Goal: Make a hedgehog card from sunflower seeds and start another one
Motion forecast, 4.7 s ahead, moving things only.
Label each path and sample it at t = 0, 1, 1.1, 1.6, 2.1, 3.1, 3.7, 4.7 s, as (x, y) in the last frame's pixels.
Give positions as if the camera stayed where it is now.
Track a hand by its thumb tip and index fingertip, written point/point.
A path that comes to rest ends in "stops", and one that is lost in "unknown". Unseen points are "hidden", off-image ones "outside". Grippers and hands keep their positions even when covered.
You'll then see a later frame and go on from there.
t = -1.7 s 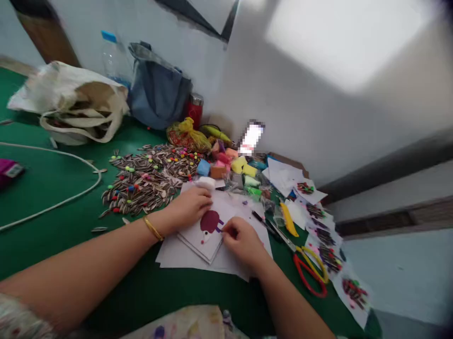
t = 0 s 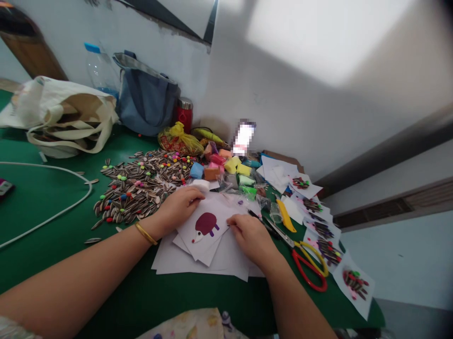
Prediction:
small blank white cards: (181, 243) (181, 243) (181, 243) (181, 243) (194, 252) stops
striped sunflower seed: hidden hidden hidden hidden (231, 225) (209, 236) (213, 239) (204, 243)
left hand: (200, 201)/(205, 200) (199, 201)/(203, 201) (200, 202)/(205, 202) (197, 206)/(210, 205) (198, 208)/(201, 211) (198, 207)/(199, 209) unknown
right hand: (235, 225)/(229, 224) (224, 235)/(222, 213) (228, 232)/(225, 212) (242, 217)/(239, 216) (236, 222)/(231, 223) (217, 240)/(219, 242) (218, 240)/(217, 232) (213, 245)/(210, 247)

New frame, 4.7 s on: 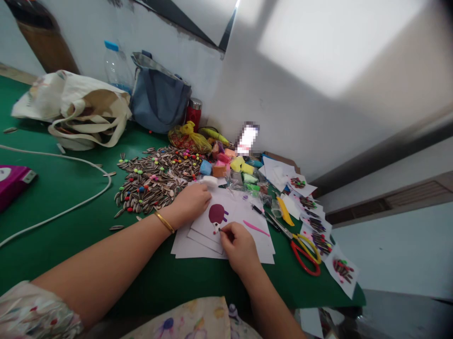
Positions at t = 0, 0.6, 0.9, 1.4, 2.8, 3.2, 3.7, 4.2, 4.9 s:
pink sculpting tool: (256, 228) (256, 228) (253, 228) (223, 236) (220, 240) stops
striped sunflower seed: (220, 229) (250, 216) stops
right hand: (225, 233)/(221, 235) (256, 220)/(255, 219) (257, 229)/(259, 233) (227, 241)/(223, 235) (226, 244)/(220, 234) stops

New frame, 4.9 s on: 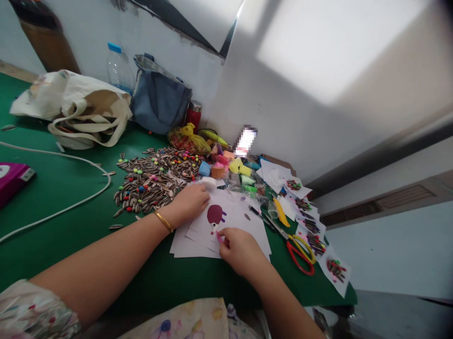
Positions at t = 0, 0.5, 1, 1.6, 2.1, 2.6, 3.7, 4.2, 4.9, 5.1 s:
white card with clay hedgehog: (214, 218) (214, 217) (214, 217) (214, 217) (212, 218) hidden (222, 215) (231, 213) stops
pink sculpting tool: (219, 238) (219, 238) (220, 237) (219, 237) (231, 228) hidden hidden hidden (268, 224) (268, 224)
small plastic bag of purple clay: (243, 199) (243, 199) (243, 199) (243, 199) (243, 199) (243, 199) (245, 199) (233, 201) (234, 205) (231, 204)
right hand: (223, 242)/(217, 236) (224, 241)/(217, 235) (223, 240)/(217, 235) (224, 240)/(217, 234) (237, 232)/(229, 224) (242, 219)/(234, 209) (249, 206)/(245, 194) (237, 204)/(234, 201) (236, 204)/(229, 202) (234, 204)/(228, 203)

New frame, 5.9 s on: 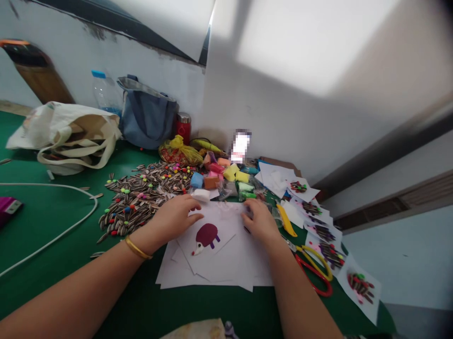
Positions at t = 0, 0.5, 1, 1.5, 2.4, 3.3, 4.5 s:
left hand: (202, 216)/(200, 212) (191, 242)/(200, 216) (219, 290)/(227, 273) (193, 284)/(190, 278) (216, 288)/(215, 282) (215, 300)/(222, 280) unknown
right hand: (246, 213)/(244, 203) (229, 230)/(218, 222) (225, 224)/(215, 216) (224, 231)/(216, 224) (233, 210)/(227, 198) (214, 224)/(198, 212) (233, 251)/(226, 220)

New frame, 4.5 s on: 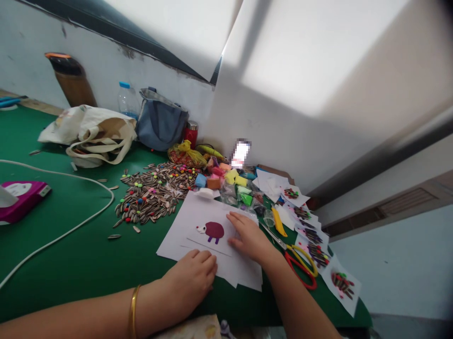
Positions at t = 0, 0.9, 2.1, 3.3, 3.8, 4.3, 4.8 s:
white card with clay hedgehog: (213, 232) (210, 222) (211, 222) (212, 226) stops
small blank white cards: (207, 247) (205, 240) (188, 229) stops
large white paper sheets: (219, 253) (219, 245) (211, 248) stops
handful of sunflower seeds: hidden hidden (171, 190) (186, 198) (193, 202) (200, 214) (193, 209)
striped sunflower seed: hidden hidden hidden hidden hidden (210, 209) (218, 214)
right hand: (230, 244)/(226, 216) (235, 237)/(227, 218) (233, 210)/(228, 206) (230, 217)/(218, 211) (225, 212)/(217, 205) (213, 207)/(212, 211) (221, 214)/(219, 210)

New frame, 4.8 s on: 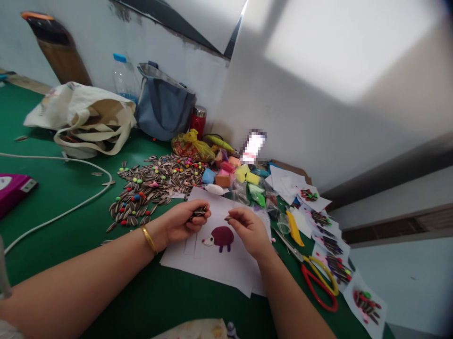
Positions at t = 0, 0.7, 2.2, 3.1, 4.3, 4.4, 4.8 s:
handful of sunflower seeds: (199, 213) (199, 214) (200, 213) (200, 212) (201, 214) (201, 214) (209, 227)
striped sunflower seed: (227, 218) (219, 234) (220, 232) (220, 232) (220, 232) (220, 232) hidden
left hand: (210, 205)/(207, 209) (210, 205)/(207, 211) (209, 205)/(207, 211) (209, 203)/(207, 209) (210, 206)/(208, 211) (211, 206)/(209, 211) (220, 215)/(217, 222)
right hand: (231, 220)/(229, 214) (224, 234)/(219, 236) (248, 228)/(232, 215) (225, 230)/(220, 229) (229, 227)/(223, 225) (230, 226)/(224, 223) (223, 226)/(220, 215)

